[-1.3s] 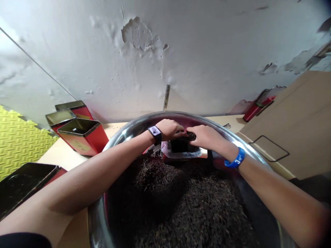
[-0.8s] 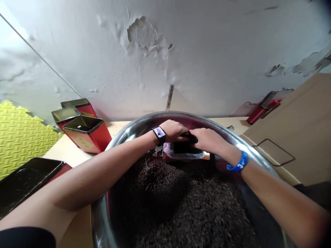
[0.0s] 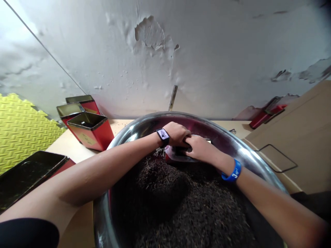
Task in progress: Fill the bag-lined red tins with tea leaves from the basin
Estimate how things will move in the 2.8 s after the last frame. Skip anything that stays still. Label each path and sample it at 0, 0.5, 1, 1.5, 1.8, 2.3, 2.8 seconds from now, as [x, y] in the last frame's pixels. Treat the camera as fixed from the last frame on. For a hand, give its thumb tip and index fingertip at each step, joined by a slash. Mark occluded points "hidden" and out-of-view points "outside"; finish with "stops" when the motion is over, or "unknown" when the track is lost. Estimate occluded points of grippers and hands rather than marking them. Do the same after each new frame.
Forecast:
left hand: [190, 145]/[187, 138] [189, 140]/[188, 136] [187, 133]/[185, 133] stops
right hand: [184, 150]/[184, 145] [187, 146]/[186, 142] [158, 188]/[152, 171] [150, 154]/[146, 158] [147, 162]/[141, 169] [150, 185]/[148, 191] [193, 214]/[195, 226]

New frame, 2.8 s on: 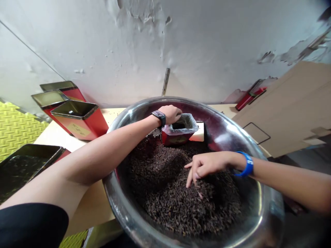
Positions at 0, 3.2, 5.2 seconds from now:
handful of dark tea leaves: hidden [180, 163] [191, 118]
left hand: [181, 116]/[181, 115] [181, 115]/[182, 115] [189, 117]/[187, 111]
right hand: [195, 179]/[197, 187] [177, 146]/[168, 153] [191, 108]/[187, 109]

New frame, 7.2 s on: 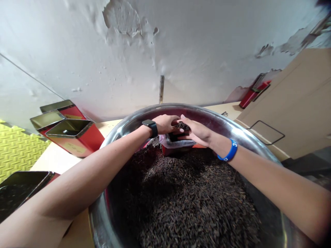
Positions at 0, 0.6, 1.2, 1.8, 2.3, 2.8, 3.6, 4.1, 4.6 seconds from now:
handful of dark tea leaves: hidden hidden hidden hidden hidden [165, 193] [175, 135] hidden hidden
left hand: [182, 130]/[180, 122] [182, 130]/[180, 122] [175, 124]/[178, 124] [181, 130]/[178, 126] [179, 131]/[178, 126] [180, 130]/[179, 124] [174, 128]/[180, 127] [177, 128]/[180, 126] [177, 130]/[179, 127]
right hand: [182, 116]/[173, 122] [193, 105]/[189, 117] [188, 243]/[163, 198] [183, 128]/[182, 119] [181, 126]/[179, 120] [173, 220]/[155, 186] [173, 139]/[175, 135] [158, 199]/[155, 182] [159, 212]/[161, 194]

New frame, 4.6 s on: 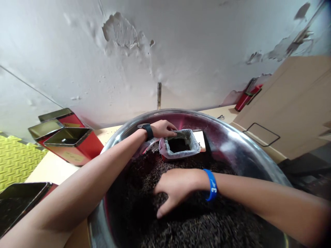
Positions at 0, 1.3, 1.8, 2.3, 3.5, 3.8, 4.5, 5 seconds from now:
red tin lined with a plastic bag: [179, 147] [179, 146] [179, 146] [178, 148] [179, 146] [177, 140] [176, 149] [180, 147]
handful of dark tea leaves: hidden hidden [159, 221] [179, 134] hidden hidden hidden hidden
handful of dark tea leaves: hidden hidden hidden hidden [162, 221] [170, 154] hidden hidden
left hand: [175, 135]/[178, 132] [177, 135]/[178, 133] [176, 135]/[177, 133] [175, 134]/[173, 136] [176, 128]/[175, 131] [178, 131]/[177, 133] [178, 132]/[177, 135] [179, 127]/[175, 133]
right hand: [159, 220]/[161, 201] [157, 216]/[152, 188] [163, 238]/[155, 216] [175, 140]/[174, 129] outside/[157, 221] [164, 162]/[165, 159] [188, 151]/[177, 156] [192, 127]/[191, 130]

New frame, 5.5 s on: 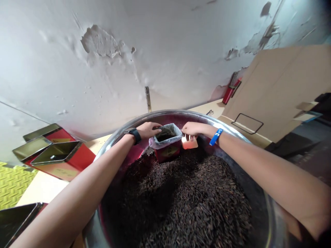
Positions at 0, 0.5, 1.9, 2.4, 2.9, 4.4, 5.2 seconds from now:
right hand: [182, 133]/[185, 138] [182, 126]/[186, 129] [188, 136]/[187, 138] [158, 177]/[150, 176] [153, 177]/[150, 164] [159, 179]/[154, 186] [150, 195]/[156, 192]

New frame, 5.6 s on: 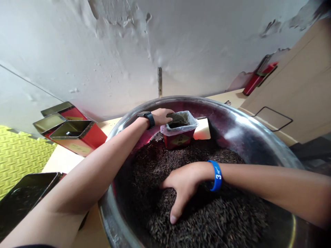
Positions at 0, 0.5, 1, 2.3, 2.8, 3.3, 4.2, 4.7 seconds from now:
red tin lined with a plastic bag: [178, 130] [173, 139] [177, 137] stops
handful of dark tea leaves: [167, 200] [179, 127] [182, 125] [179, 123] hidden hidden hidden hidden
left hand: [172, 120]/[175, 115] [175, 121]/[176, 121] [179, 124]/[179, 125] [184, 127]/[180, 124] [185, 130]/[182, 125] [183, 130]/[183, 125] [183, 129]/[183, 125] [176, 124]/[180, 122]
right hand: [174, 225]/[162, 199] [173, 138]/[172, 133] [180, 129]/[180, 123] [180, 131]/[178, 122] [180, 132]/[179, 125] [180, 132]/[178, 127] [179, 133]/[177, 127] [180, 125]/[174, 121]

